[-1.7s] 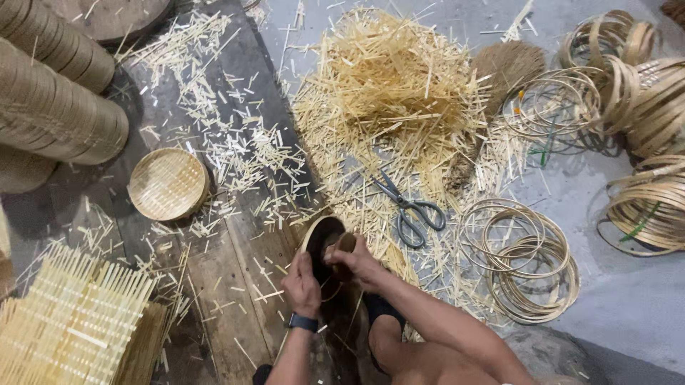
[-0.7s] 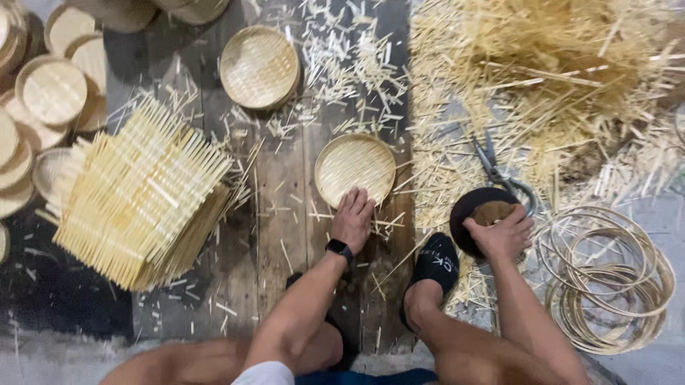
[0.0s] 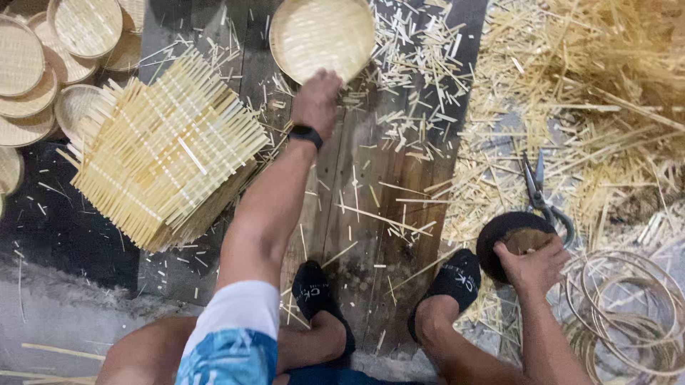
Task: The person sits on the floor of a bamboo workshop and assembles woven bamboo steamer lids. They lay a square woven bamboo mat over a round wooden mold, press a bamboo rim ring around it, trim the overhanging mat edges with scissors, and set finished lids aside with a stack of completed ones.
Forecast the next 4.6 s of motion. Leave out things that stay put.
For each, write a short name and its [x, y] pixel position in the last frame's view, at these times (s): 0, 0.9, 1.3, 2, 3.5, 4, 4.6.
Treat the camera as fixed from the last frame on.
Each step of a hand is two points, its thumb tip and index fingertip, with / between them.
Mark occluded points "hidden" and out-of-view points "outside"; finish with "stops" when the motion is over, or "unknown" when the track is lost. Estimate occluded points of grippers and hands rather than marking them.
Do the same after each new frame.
dark round wooden mold: [518, 246] [499, 220] [408, 193] hidden hidden hidden hidden
round woven bamboo lid: [322, 37] [309, 52] stops
woven bamboo mat: [174, 144] [174, 144] [174, 144] [374, 153] [409, 218] stops
bamboo rim ring: hidden hidden hidden hidden hidden [643, 337] [502, 253]
left hand: [330, 87]/[340, 75] [416, 159]/[407, 150] [358, 162]/[345, 144] [368, 218]/[380, 199] [380, 220]/[366, 181] [394, 232]/[387, 201] [434, 185]/[432, 209]
right hand: [498, 247]/[556, 237] [540, 224]/[513, 202] [442, 200]/[437, 198] [486, 205]/[456, 204] [572, 293]/[598, 292] [617, 331]/[615, 330] [604, 220]/[554, 232]

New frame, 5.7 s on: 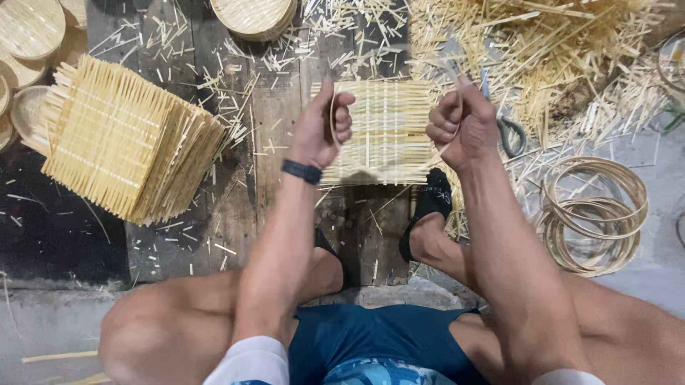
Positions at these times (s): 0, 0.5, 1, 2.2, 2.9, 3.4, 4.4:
woven bamboo mat: [375, 133] [375, 133] [375, 133] [368, 130] [363, 119] [369, 130] [375, 124]
bamboo rim ring: [396, 112] [377, 126] [368, 140] [373, 140] [370, 137] [370, 144] [372, 137]
large metal scissors: [495, 118] [495, 118] [495, 118] [495, 118] [495, 118] [495, 118] [493, 145]
left hand: [325, 80]/[341, 103] [322, 107]/[327, 112] [327, 134]/[323, 129] [334, 139]/[327, 133] [367, 97]/[371, 94] [381, 121]/[371, 103] [394, 156]/[388, 115]
right hand: [467, 76]/[461, 110] [427, 112]/[428, 108] [409, 131]/[413, 126] [402, 134]/[411, 118] [367, 136]/[372, 113] [409, 84]/[412, 89] [480, 171]/[488, 173]

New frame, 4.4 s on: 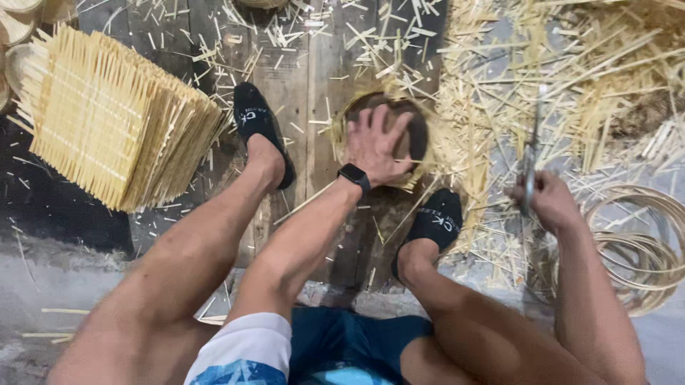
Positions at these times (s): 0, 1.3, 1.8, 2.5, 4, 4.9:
dark round wooden mold: [386, 133] [391, 154] [393, 146] [388, 155] [389, 147] [388, 156]
woven bamboo mat: [386, 137] [391, 156] [393, 149] [388, 155] [391, 146] [390, 155]
bamboo rim ring: [386, 137] [390, 156] [392, 149] [388, 156] [388, 146] [388, 157]
large metal scissors: [531, 160] [448, 130] [452, 132] [443, 129] [456, 135] [440, 131]
left hand: [410, 161]/[408, 113] [395, 179]/[403, 123] [406, 174]/[387, 116] [391, 192]/[419, 139] [410, 179]/[398, 125] [382, 196]/[413, 152]
right hand: [509, 186]/[518, 187] [462, 149]/[487, 137] [469, 146]/[489, 146] [459, 147]/[480, 136] [471, 148]/[495, 144] [449, 147]/[483, 129]

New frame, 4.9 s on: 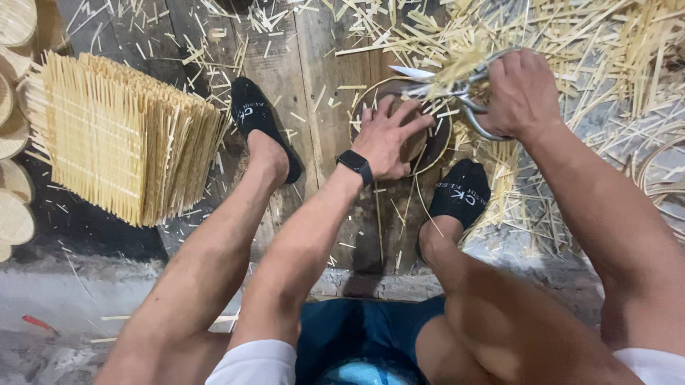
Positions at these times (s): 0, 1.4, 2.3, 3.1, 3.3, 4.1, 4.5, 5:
dark round wooden mold: [402, 126] [403, 134] [404, 141] [406, 134] [411, 129] [398, 133] [390, 138] [403, 151]
woven bamboo mat: [402, 126] hidden hidden hidden hidden hidden hidden [389, 132]
bamboo rim ring: [402, 127] [402, 136] [404, 141] [406, 135] [412, 130] [398, 134] [389, 139] [396, 138]
large metal scissors: [458, 89] [466, 96] [557, 65] stops
left hand: [401, 171]/[430, 118] [406, 171]/[409, 109] [401, 109]/[383, 78] [368, 98]/[361, 95] [379, 117]/[376, 113] [372, 154]/[378, 150] [366, 166]/[365, 152] [375, 131]/[375, 115]
right hand: [471, 105]/[510, 78] [488, 107]/[510, 99] [549, 101]/[596, 76] [446, 131]/[450, 137] [455, 122]/[454, 123] [434, 144]/[434, 148] [421, 152]/[424, 145] [376, 161]/[427, 118]

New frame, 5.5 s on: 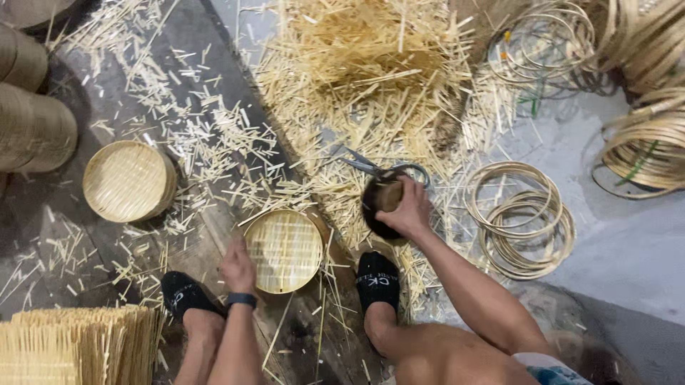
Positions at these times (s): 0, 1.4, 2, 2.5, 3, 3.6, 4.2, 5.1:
dark round wooden mold: [387, 202] [405, 198] [407, 197] [391, 183] [302, 223] [300, 219] [300, 219] hidden
woven bamboo mat: [281, 251] [204, 183] [121, 167] [118, 177] stops
bamboo rim ring: [281, 251] [204, 183] [120, 167] [118, 177] stops
woven bamboo mat: [48, 353] [48, 353] [48, 353] [48, 353] [48, 353] [14, 365] [9, 365] [277, 239]
left hand: [240, 235]/[236, 235] [224, 232]/[228, 209] [158, 190]/[160, 178] [164, 181]/[149, 168] [248, 240]/[241, 245] [89, 349]/[81, 350] [84, 356]/[69, 345] [258, 255]/[240, 255]
right hand: [379, 218]/[402, 176] [395, 209]/[412, 174] [399, 212]/[416, 177] [391, 191]/[405, 160] [324, 218]/[334, 227] [340, 226]/[343, 234] [339, 228]/[341, 234] [330, 223]/[328, 217]

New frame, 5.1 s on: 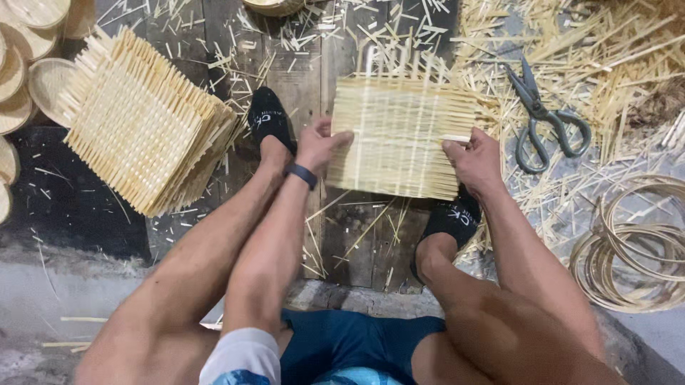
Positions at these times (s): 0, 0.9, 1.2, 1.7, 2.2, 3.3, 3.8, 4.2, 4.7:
woven bamboo mat: [401, 134] [407, 147] stops
bamboo rim ring: hidden [652, 241] [613, 192] [503, 230] [457, 240] [425, 157] [413, 131] [405, 124] [401, 135]
left hand: [351, 132]/[333, 122] [292, 123]/[272, 107] [432, 155]/[437, 129] [439, 132]/[446, 161] [389, 98]/[389, 159] [367, 87]/[355, 114] [343, 81]/[341, 109] [344, 97]/[344, 103] [356, 133]/[351, 124]
right hand: [443, 144]/[445, 137] [600, 250]/[604, 246] [634, 228]/[633, 217] [470, 173]/[483, 161] [408, 172]/[414, 154] [508, 96]/[516, 134] [505, 95]/[505, 144] [469, 122]/[468, 114] [451, 132]/[457, 125]

